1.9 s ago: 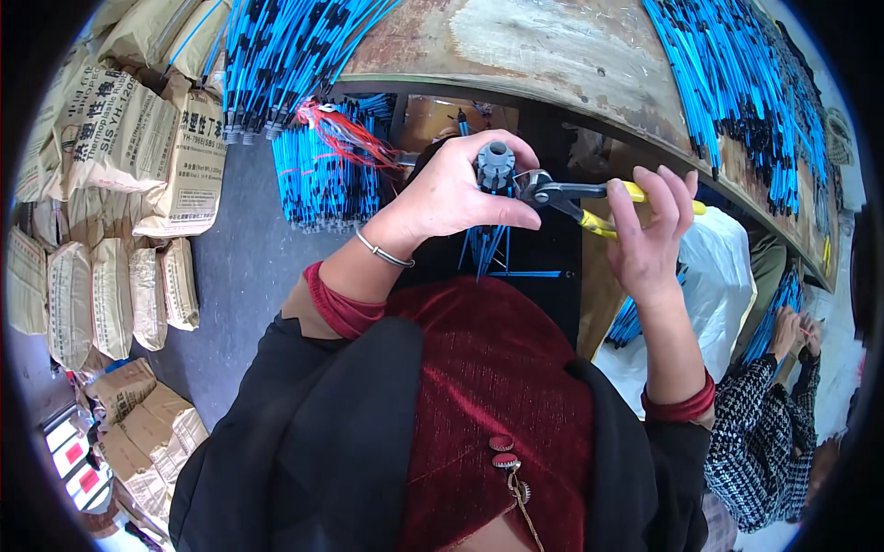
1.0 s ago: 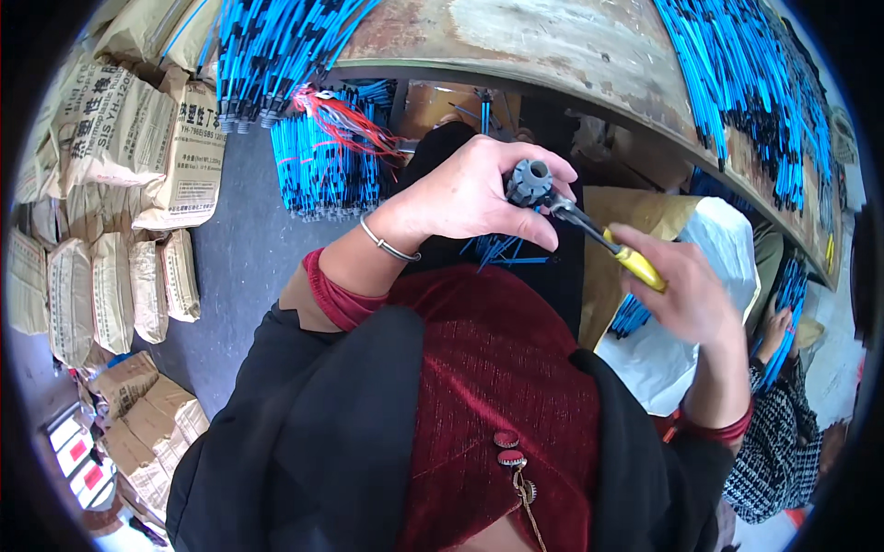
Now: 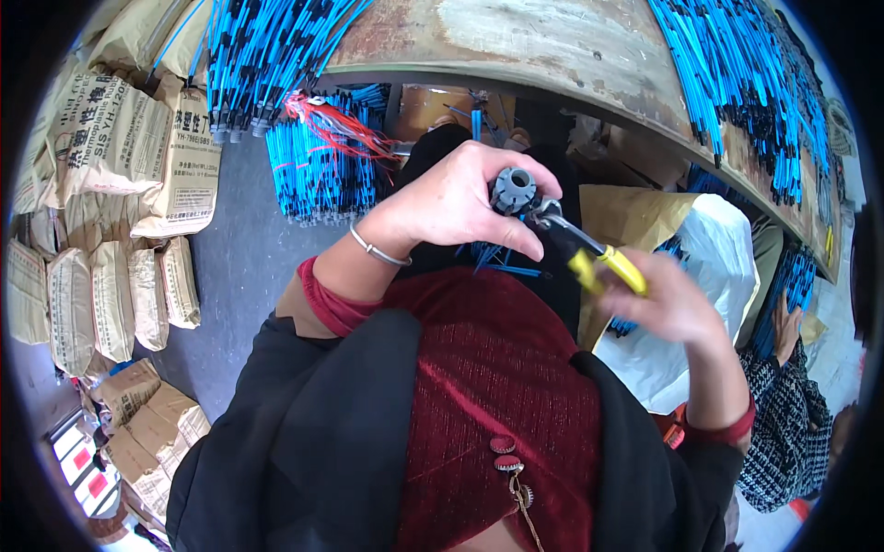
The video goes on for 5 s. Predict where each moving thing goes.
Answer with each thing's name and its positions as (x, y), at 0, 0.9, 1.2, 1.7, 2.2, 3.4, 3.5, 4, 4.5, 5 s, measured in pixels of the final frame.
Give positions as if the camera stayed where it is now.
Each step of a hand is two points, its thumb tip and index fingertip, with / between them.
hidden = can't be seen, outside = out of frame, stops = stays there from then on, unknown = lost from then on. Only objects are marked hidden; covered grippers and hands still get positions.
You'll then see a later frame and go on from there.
yellow-handled pliers: (588, 253) (574, 246) (592, 255) (568, 240) (628, 58) (628, 72) stops
blue umbrella rib assembly: (501, 221) (492, 218) (493, 228) (483, 206) (450, 194) (506, 256) (505, 256) (513, 216) (523, 230) (536, 227)
left hand: (531, 255)/(548, 202) (529, 239)/(532, 199) (526, 245)/(531, 202) (519, 225)/(523, 183) (474, 155)/(462, 136) (477, 232)/(483, 213) (482, 240)/(488, 224) (487, 228)/(485, 214) (484, 207)/(487, 198) (500, 211)/(503, 206)
right hand: (606, 311)/(602, 250) (591, 278)/(578, 229) (615, 298)/(595, 258) (594, 287)/(580, 233) (640, 95)/(659, 68) (507, 258)/(532, 222) (503, 256)/(526, 219) (526, 191)/(541, 162) (568, 221)/(589, 184) (566, 192)/(576, 179)

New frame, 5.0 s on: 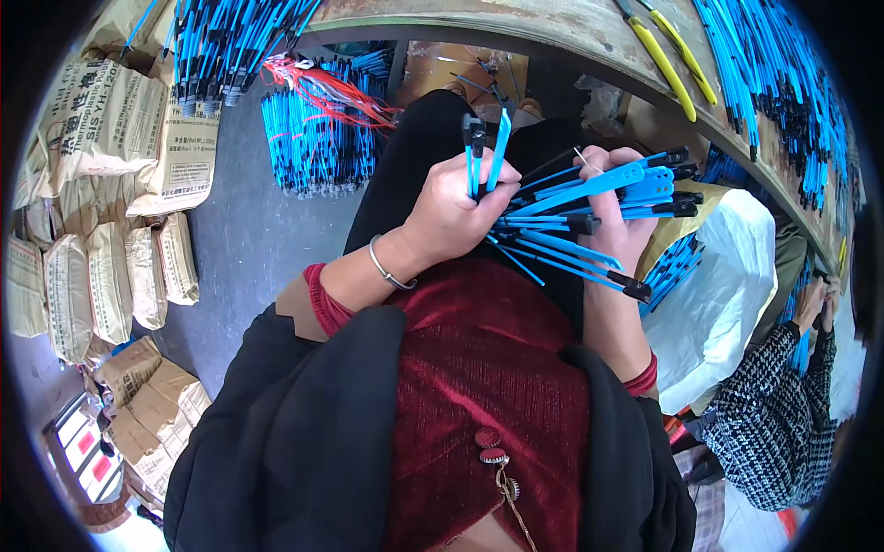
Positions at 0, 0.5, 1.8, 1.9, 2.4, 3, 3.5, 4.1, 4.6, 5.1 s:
blue umbrella rib assembly: (550, 210) (549, 209) (514, 193) (532, 195) (513, 186) (531, 181) (542, 150) (514, 176) (511, 219) (469, 206)
gray plastic notched hub: hidden hidden hidden hidden hidden hidden hidden hidden outside (465, 149)
left hand: (508, 189)/(511, 184) (511, 193)/(515, 185) (520, 205)/(523, 183) (525, 213)/(528, 192) (513, 194)/(509, 180) outside outside outside outside (448, 165)/(466, 116)
right hand: (587, 172)/(598, 157) (587, 169)/(601, 155) (507, 226)/(518, 186) (508, 223)/(523, 192) (503, 202)/(521, 179) (521, 198)/(541, 193) (529, 174)/(546, 161) (505, 201)/(501, 159) (496, 242)/(506, 210) (462, 235)/(491, 215)

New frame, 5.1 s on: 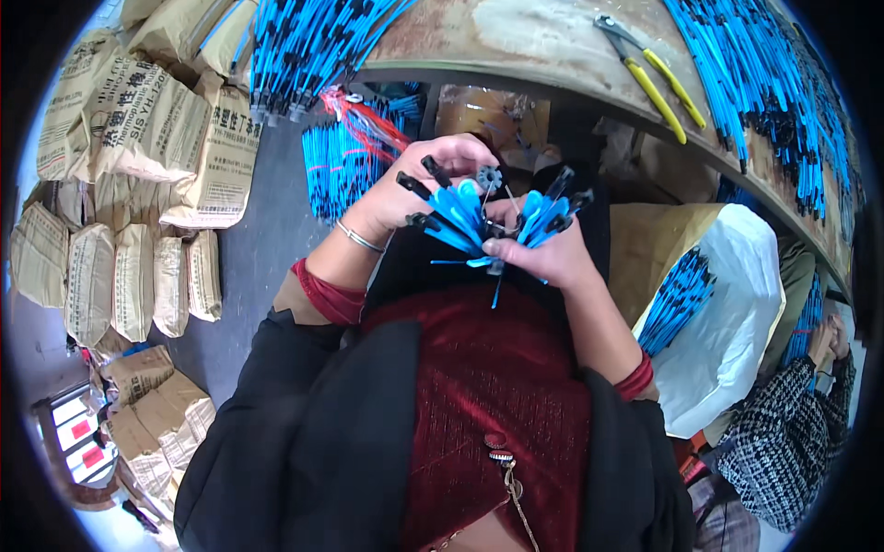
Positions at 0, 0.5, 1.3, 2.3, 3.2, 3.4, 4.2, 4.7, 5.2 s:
blue umbrella rib assembly: (492, 228) (499, 224) (513, 220) (538, 245) (542, 255) (543, 249) (531, 239) (513, 227) (508, 214)
gray plastic notched hub: (489, 178) (505, 203) (521, 200) (546, 236) (548, 234) (545, 233) (544, 221) (514, 221) (508, 207)
left hand: (474, 191)/(490, 151) (486, 200)/(513, 175) (499, 208)/(525, 190) (527, 248)/(537, 221) (539, 255)/(560, 221) (540, 245)/(558, 206) (515, 220)/(528, 161) (522, 241)/(493, 209) (517, 231)/(503, 196)
right hand: (485, 254)/(510, 238) (488, 246)/(510, 224) (505, 237)/(523, 206) (558, 246)/(549, 225) (542, 256)/(552, 228) (542, 258)/(549, 226) (527, 259)/(519, 190) (504, 246)/(530, 175) (516, 238)/(522, 205)

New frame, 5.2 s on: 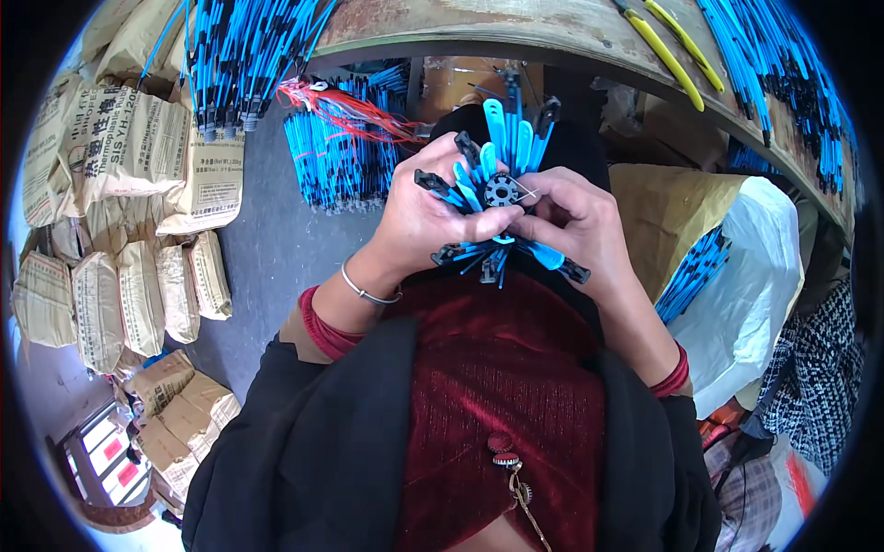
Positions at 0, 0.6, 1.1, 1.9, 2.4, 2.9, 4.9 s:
yellow-handled pliers: (664, 41) (664, 41) (664, 41) (664, 41) (664, 41) (664, 41) (594, 274)
blue umbrella rib assembly: (501, 200) (504, 223) (510, 186) (534, 182) (544, 219) (536, 196) (535, 211)
gray plastic notched hub: (501, 192) (504, 213) (505, 185) (524, 187) (533, 215) (518, 196) (520, 219)
left hand: (513, 220)/(495, 180) (522, 232)/(509, 198) (534, 206)/(507, 157) (541, 210)/(530, 152) (545, 237)/(547, 176) (531, 219)/(538, 170) (521, 266)/(543, 216)
right hand: (514, 226)/(518, 187) (522, 235)/(513, 206) (526, 214)/(520, 190) (547, 196)/(551, 181) (562, 225)/(561, 226) (578, 186)/(588, 190) (614, 332)/(577, 275)

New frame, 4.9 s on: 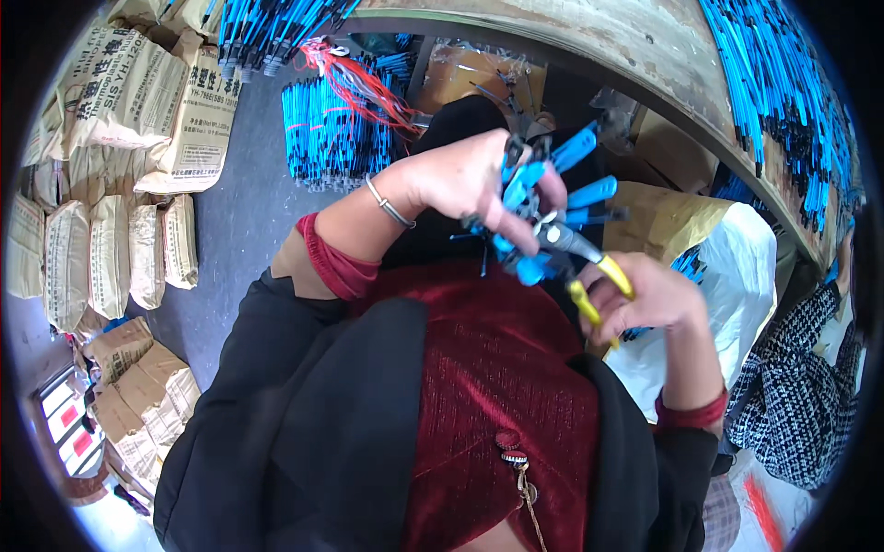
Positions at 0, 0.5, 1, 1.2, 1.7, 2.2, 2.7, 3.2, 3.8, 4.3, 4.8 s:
yellow-handled pliers: (586, 270) (572, 285) (570, 284) (570, 275) (579, 256) (604, 245) (731, 196) (685, 124) (635, 46) (655, 42) (679, 36)
blue umbrella rib assembly: (536, 204) (539, 209) (528, 211) (528, 201) (537, 209) (543, 201) (513, 72) outside outside stops
small bunch of blue umbrella ribs: hidden hidden hidden hidden hidden hidden hidden hidden hidden (705, 58) (726, 53)
left hand: (524, 251)/(549, 207) (534, 252)/(560, 211) (527, 246)/(551, 207) (526, 251)/(547, 213) (541, 247)/(547, 210) (550, 243)/(557, 203) (560, 48)/(525, 19) outside outside (677, 114)/(692, 66) (677, 43)/(672, 21)
right hand: (600, 328)/(569, 270) (586, 332)/(574, 273) (589, 341)/(561, 286) (594, 344)/(553, 296) (605, 290)/(593, 229) (645, 279)/(624, 217) (709, 232)/(722, 184) (704, 158)/(721, 111) (707, 32)/(708, 29) (708, 19)/(721, 21) (719, 1)/(724, 8)

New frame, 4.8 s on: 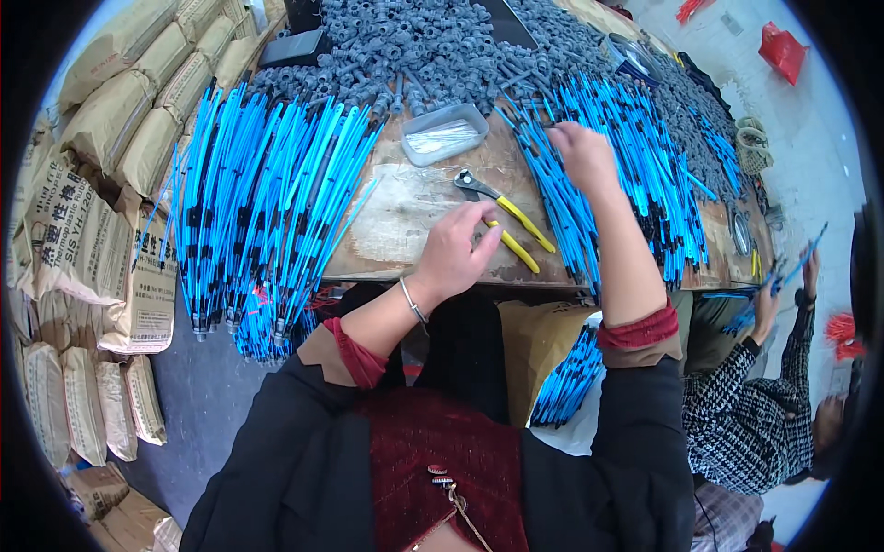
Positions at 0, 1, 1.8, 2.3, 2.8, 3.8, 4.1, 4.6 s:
small bunch of blue umbrella ribs: (559, 186) (483, 193) (469, 254) (471, 250) (480, 250) (460, 246) (478, 240) (467, 233)
left hand: (498, 230)/(494, 209) (473, 175)/(491, 172) (468, 214)/(477, 207) (469, 198)/(482, 196) (481, 216)/(489, 201) (448, 199)/(461, 192) (471, 206)/(481, 196) (467, 204)/(474, 192)
right hand: (548, 137)/(556, 136) (550, 205)/(539, 176) (554, 171)/(560, 163) (525, 259)/(533, 249) (521, 262)/(526, 260) (614, 182)/(612, 184) (519, 256)/(525, 254) (533, 192)/(537, 196)

